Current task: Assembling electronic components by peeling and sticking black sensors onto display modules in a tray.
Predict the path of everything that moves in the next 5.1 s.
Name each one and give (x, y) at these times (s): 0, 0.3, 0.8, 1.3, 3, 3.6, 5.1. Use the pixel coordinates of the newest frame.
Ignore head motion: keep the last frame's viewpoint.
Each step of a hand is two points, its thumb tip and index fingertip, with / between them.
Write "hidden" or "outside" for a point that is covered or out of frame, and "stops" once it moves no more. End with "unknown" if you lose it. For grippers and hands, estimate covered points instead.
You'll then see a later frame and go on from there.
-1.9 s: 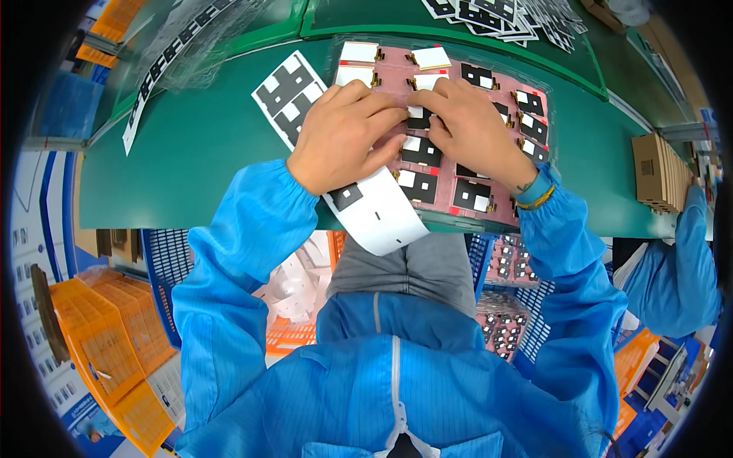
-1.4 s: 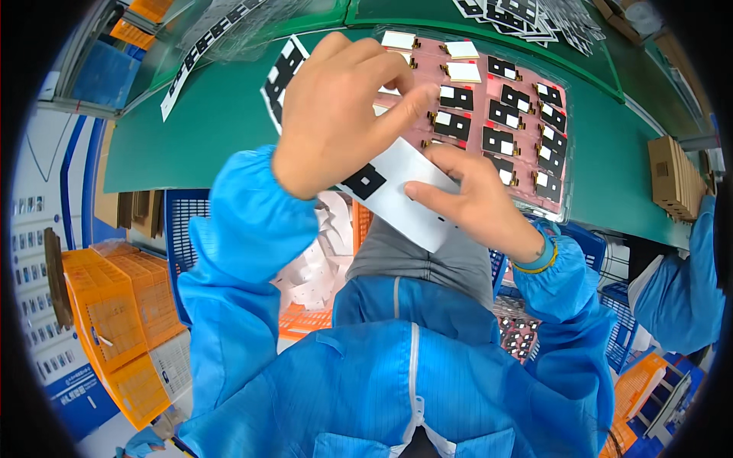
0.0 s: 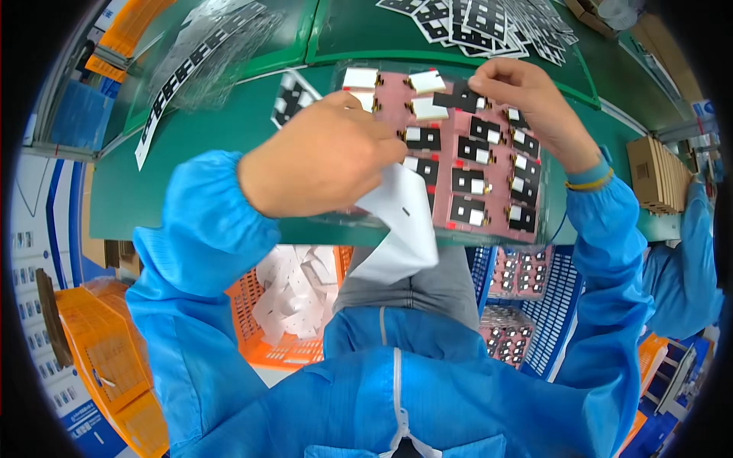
white backing strip of black stickers: (389, 200) (393, 180) (386, 175) (390, 178) hidden (385, 175) (389, 231)
black sensor sticker: (455, 101) (428, 97) (433, 119) (432, 120) (430, 120) (424, 119) (417, 113)
left hand: (369, 173)/(388, 163) (400, 148)/(408, 126) (401, 154)/(405, 121) (399, 158)/(407, 120) unknown
right hand: (473, 85)/(476, 94) (441, 84)/(448, 91) (442, 102)/(450, 105) (440, 103)/(450, 107) (436, 109)/(447, 107) (437, 122)/(453, 120) (435, 221)/(439, 200)

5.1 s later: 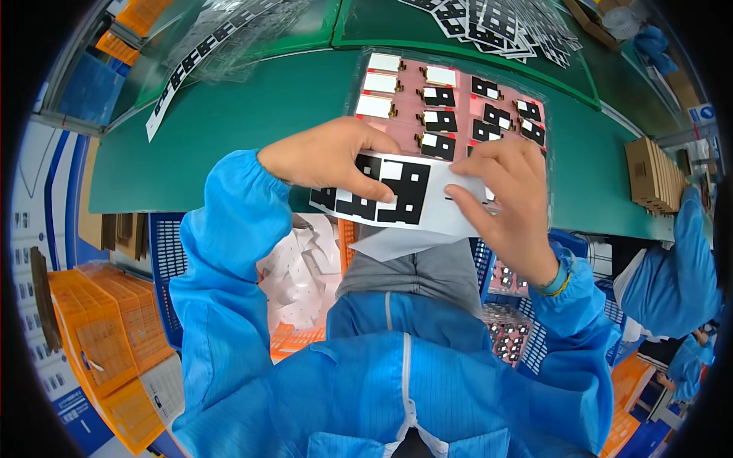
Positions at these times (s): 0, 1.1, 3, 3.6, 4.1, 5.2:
white backing strip of black stickers: (412, 197) (411, 207) (396, 155) stops
black sensor sticker: (404, 191) hidden (444, 82) stops
black sensor sticker: (361, 192) hidden (379, 151) stops
left hand: (392, 204)/(393, 178) (412, 230)/(414, 203) (411, 113)/(422, 86) (410, 110)/(421, 87) (408, 108)/(421, 86) (414, 101)/(416, 86)
right hand: (457, 191)/(463, 168) (438, 224)/(444, 217) (455, 71)/(458, 80) (455, 72)/(459, 80) (454, 71)/(460, 79) (452, 77)/(460, 67)

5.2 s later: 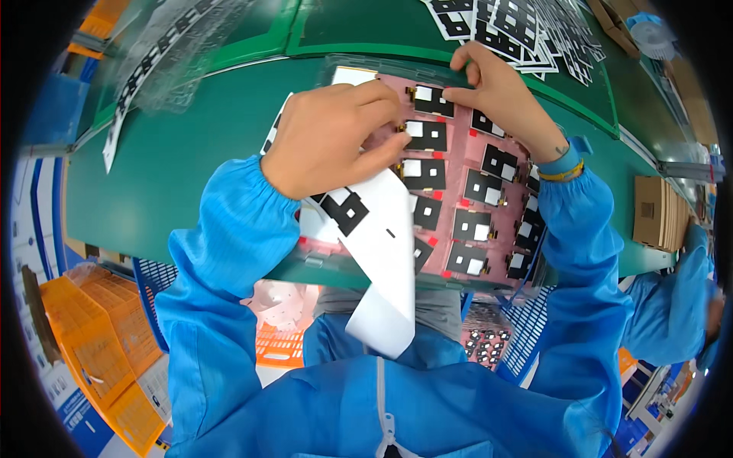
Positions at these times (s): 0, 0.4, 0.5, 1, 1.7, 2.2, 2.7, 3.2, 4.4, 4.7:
white backing strip of black stickers: (366, 223) (331, 322) (351, 319) (369, 365) (384, 368) (398, 351) (373, 333) (377, 340) (275, 363) (253, 301)
black sensor sticker: (344, 210) (317, 339) (335, 339) (379, 389) (397, 365) (409, 345) (379, 324) (381, 327) (492, 260) (363, 197)
left hand: (393, 139)/(398, 117) (312, 255)/(300, 281) (316, 266)/(318, 295) (341, 397)/(330, 360) (383, 373)/(383, 358) (396, 359)/(397, 342) (380, 336)/(380, 317) (377, 343)/(375, 322) (309, 388)/(297, 369) (310, 260)/(300, 241)
right hand: (448, 92)/(460, 78) (436, 364)/(436, 344) (403, 405)/(400, 377) (374, 408)/(387, 386) (401, 377)/(407, 362) (406, 358)/(410, 346) (407, 336)/(404, 324) (402, 337)/(404, 329) (527, 270)/(524, 269) (394, 195)/(399, 195)

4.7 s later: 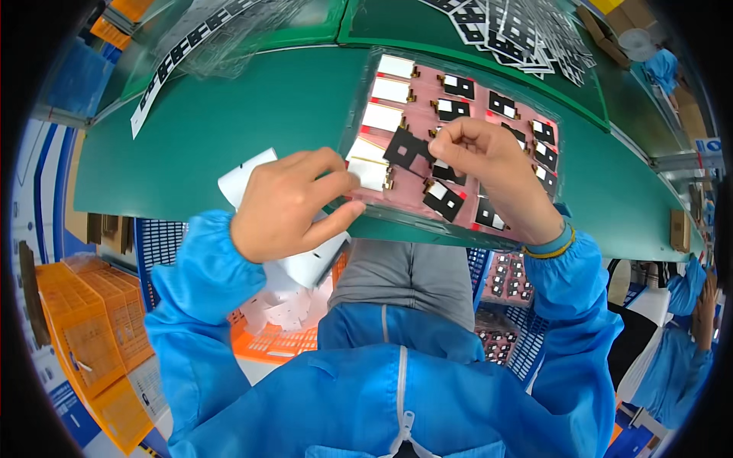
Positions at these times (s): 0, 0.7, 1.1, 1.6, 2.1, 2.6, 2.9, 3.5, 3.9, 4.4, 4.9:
white backing strip of black stickers: (292, 246) (273, 208) (283, 206) (261, 212) (257, 211) (258, 211) (257, 212) (255, 213) (298, 247) (299, 270) (364, 308)
black sensor sticker: (408, 150) (384, 139) (392, 139) (378, 178) (378, 184) (379, 183) (378, 183) (376, 183) (374, 183) (371, 177) (371, 177)
left hand: (356, 205)/(347, 188) (358, 199)/(368, 171) (365, 199)/(371, 173) (344, 222)/(353, 199) (345, 220)/(355, 200) (344, 218)/(354, 199) (343, 218)/(353, 200) (343, 215)/(352, 199) (345, 172)/(345, 158) (331, 180)/(323, 187) (348, 321)/(343, 285)
right hand: (436, 147)/(437, 151) (409, 133)/(413, 138) (414, 137)/(419, 142) (396, 171)/(409, 172) (394, 173)/(407, 175) (393, 173)/(407, 175) (392, 174)/(407, 176) (393, 175)/(404, 170) (394, 184)/(406, 161) (367, 228)/(376, 194) (376, 296)/(373, 284)

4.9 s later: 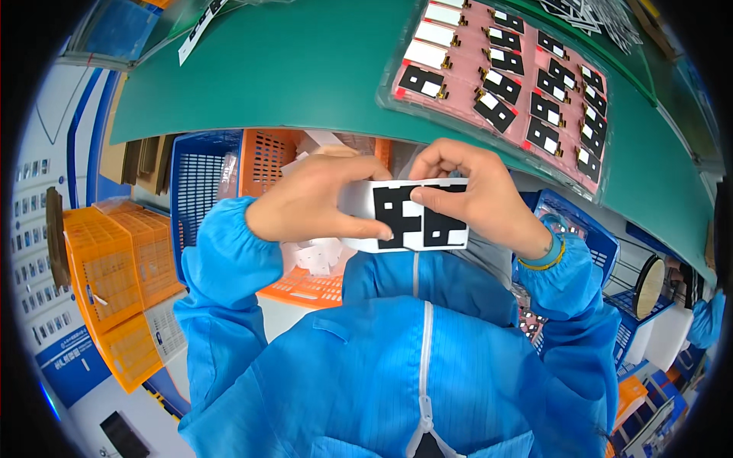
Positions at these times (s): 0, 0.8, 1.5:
white backing strip of black stickers: (401, 215) (416, 209) (411, 204)
left hand: (381, 230)/(381, 188) (414, 219)/(416, 195) (420, 213)/(418, 191)
right hand: (416, 202)/(414, 187) (446, 204)/(455, 188) (450, 196)/(459, 189)

